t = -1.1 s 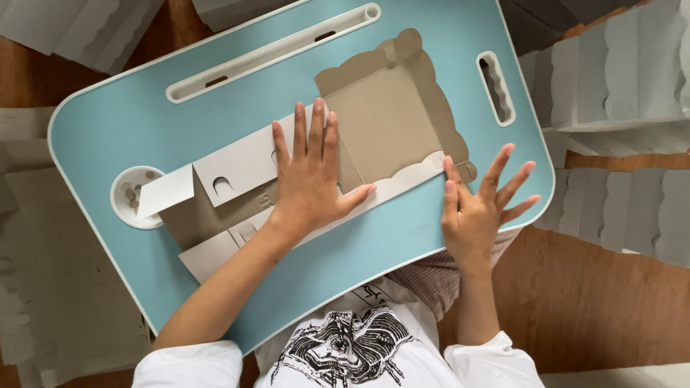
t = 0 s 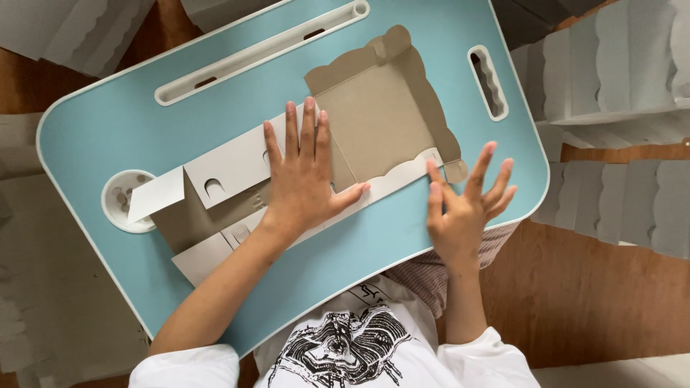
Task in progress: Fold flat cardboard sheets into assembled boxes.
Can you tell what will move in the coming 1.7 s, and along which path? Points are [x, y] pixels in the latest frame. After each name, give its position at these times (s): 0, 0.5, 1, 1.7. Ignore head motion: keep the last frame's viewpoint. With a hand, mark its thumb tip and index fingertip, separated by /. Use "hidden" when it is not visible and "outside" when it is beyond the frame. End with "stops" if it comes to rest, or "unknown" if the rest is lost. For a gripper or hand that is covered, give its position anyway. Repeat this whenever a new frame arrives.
flat white and brown cardboard box blank: [339, 163] [339, 165] [340, 164] [266, 201]
left hand: [369, 188]/[328, 114] [371, 188]/[328, 114] [370, 188]/[329, 115] [301, 222]/[309, 171]
right hand: [433, 185]/[429, 164] [374, 216]/[373, 188] [434, 180]/[428, 158] [393, 211]/[393, 197]

